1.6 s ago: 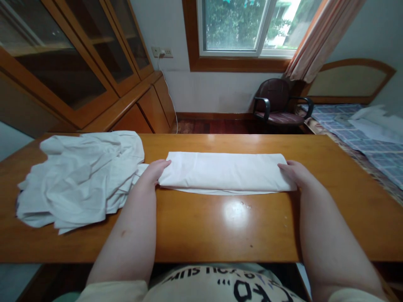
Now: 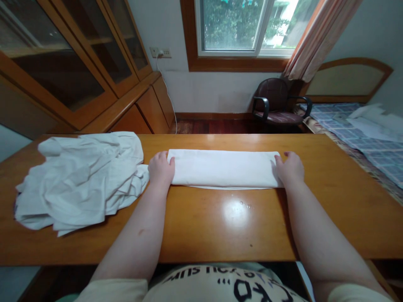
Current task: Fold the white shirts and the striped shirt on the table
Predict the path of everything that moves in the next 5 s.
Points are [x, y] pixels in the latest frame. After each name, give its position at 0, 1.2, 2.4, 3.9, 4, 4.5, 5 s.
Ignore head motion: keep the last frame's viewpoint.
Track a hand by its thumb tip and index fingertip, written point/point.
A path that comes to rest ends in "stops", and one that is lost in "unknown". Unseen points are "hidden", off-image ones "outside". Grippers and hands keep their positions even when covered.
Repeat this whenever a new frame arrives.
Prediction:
left hand: [175, 158]/[170, 153] [232, 165]/[227, 154] [188, 161]/[184, 152] [249, 177]/[248, 165] [234, 175]/[234, 163] [179, 176]/[176, 165] [175, 176]/[173, 166]
right hand: [274, 156]/[280, 154] [249, 163]/[258, 154] [254, 176]/[259, 164] [259, 156]/[266, 149] [259, 156]/[265, 149] [259, 156]/[264, 149] [199, 193]/[209, 172]

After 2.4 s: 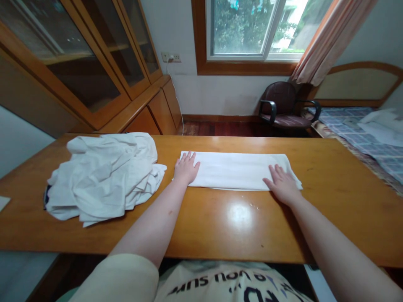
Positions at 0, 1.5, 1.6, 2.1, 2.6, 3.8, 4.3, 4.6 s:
folded white shirt: [236, 171] [236, 171] [236, 171] [236, 171] [236, 171] [229, 165] [244, 158] [246, 161]
left hand: [199, 162]/[195, 153] [259, 179]/[258, 168] [244, 177]/[243, 165] [190, 176]/[187, 165] [187, 175]/[185, 167] [187, 166]/[188, 159] [244, 149]/[239, 150] [254, 165]/[250, 164]
right hand: [263, 178]/[269, 166] [268, 159]/[275, 152] [268, 159]/[274, 152] [268, 158]/[273, 152] [211, 193]/[219, 173] [211, 193]/[217, 176] [214, 191]/[216, 185] [216, 188]/[212, 179]

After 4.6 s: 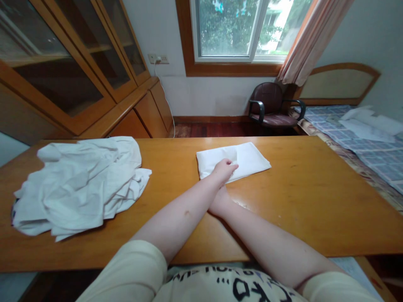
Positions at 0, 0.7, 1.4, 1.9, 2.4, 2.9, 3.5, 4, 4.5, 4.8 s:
folded white shirt: [232, 161] [208, 161] [203, 166] [202, 168] [202, 168] [203, 172] [204, 178] stops
left hand: [239, 165]/[235, 165] [180, 163]/[180, 158] [187, 175]/[185, 175] [187, 170]/[185, 175] [201, 177]/[202, 165] [200, 174]/[194, 163] [188, 168]/[184, 164] [196, 171]/[192, 166] [192, 170]/[190, 173] [193, 170]/[190, 170]
right hand: [203, 190]/[199, 182] [198, 195]/[203, 196] [220, 173]/[220, 180] [217, 172]/[220, 181] [209, 179]/[209, 167] [213, 176]/[212, 174] [218, 171]/[217, 164] [212, 177]/[215, 164] [218, 173]/[217, 166] [215, 176]/[213, 166]

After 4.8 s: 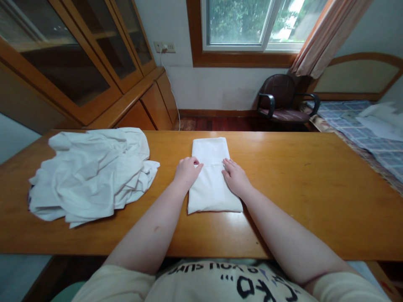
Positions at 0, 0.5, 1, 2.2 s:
left hand: [201, 164]/[198, 164] [195, 206]/[192, 191] [200, 215]/[201, 194] [215, 201]/[207, 180]
right hand: [223, 171]/[222, 161] [224, 171]/[220, 164] [222, 171]/[218, 166] [215, 178]/[216, 167]

